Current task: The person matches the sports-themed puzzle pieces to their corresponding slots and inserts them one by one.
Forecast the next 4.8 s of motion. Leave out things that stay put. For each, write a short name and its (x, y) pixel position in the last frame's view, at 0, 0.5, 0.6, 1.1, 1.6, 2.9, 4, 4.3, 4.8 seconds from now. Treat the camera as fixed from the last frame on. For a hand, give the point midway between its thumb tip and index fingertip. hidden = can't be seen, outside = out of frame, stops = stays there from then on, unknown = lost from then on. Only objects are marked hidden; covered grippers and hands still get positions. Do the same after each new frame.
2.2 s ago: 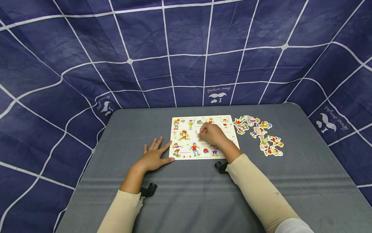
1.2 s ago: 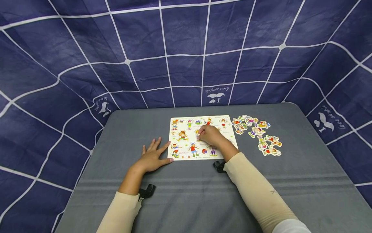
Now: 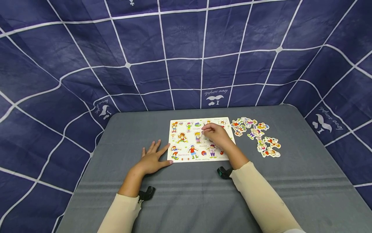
right hand: (200, 131) (209, 130) (211, 130) (221, 127) (230, 125) (237, 132) (239, 131) (239, 129) (239, 128)

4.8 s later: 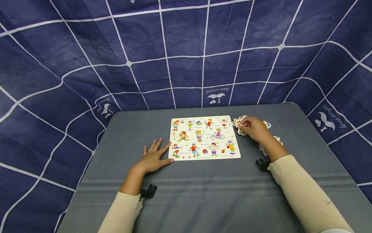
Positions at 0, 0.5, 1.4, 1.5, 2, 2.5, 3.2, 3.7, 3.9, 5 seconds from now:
skateboarding child puzzle piece: (241, 129) (238, 129) (230, 131) (229, 131) (222, 131) (215, 133) (202, 137) (194, 141) (190, 143) (177, 150)
right hand: (241, 126) (238, 125) (230, 127) (229, 127) (221, 128) (213, 130) (200, 134) (192, 138) (187, 140) (173, 147)

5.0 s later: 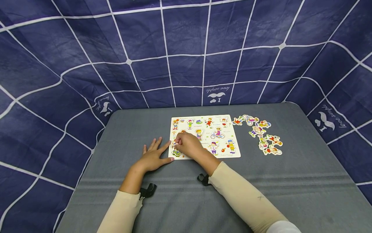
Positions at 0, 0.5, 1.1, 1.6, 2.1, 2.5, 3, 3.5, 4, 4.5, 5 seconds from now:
right hand: (173, 146) (173, 149) (173, 150) (173, 149) (174, 145) (175, 143) (180, 139) (187, 134) (195, 132) (205, 131) (216, 130)

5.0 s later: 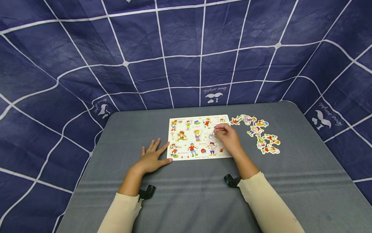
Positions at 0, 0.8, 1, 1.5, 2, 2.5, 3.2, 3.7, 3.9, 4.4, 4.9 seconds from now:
green-shirted child puzzle piece: (260, 143) (260, 143) (260, 143) (260, 143) (260, 143) (260, 143) (260, 142) (256, 135) (255, 137) (253, 135) (247, 133)
right hand: (214, 130) (233, 131) (239, 131) (253, 133) (262, 137) (262, 140) (260, 139) (259, 137) (258, 137) (255, 136) (248, 132)

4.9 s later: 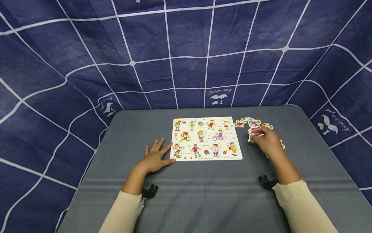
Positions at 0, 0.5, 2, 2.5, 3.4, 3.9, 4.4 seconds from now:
green-shirted child puzzle piece: (252, 135) (241, 131) (215, 124) (204, 122) (193, 124) stops
right hand: (252, 135) (242, 131) (212, 125) (203, 122) (192, 123) (190, 124) (189, 125)

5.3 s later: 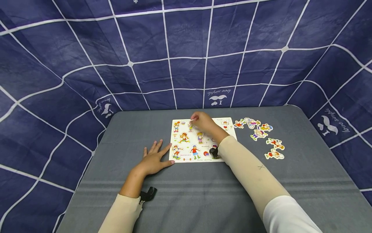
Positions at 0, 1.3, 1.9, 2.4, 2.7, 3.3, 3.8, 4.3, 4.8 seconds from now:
right hand: (189, 121) (202, 116) (215, 119) (227, 122) (236, 123) (253, 127) (259, 132) stops

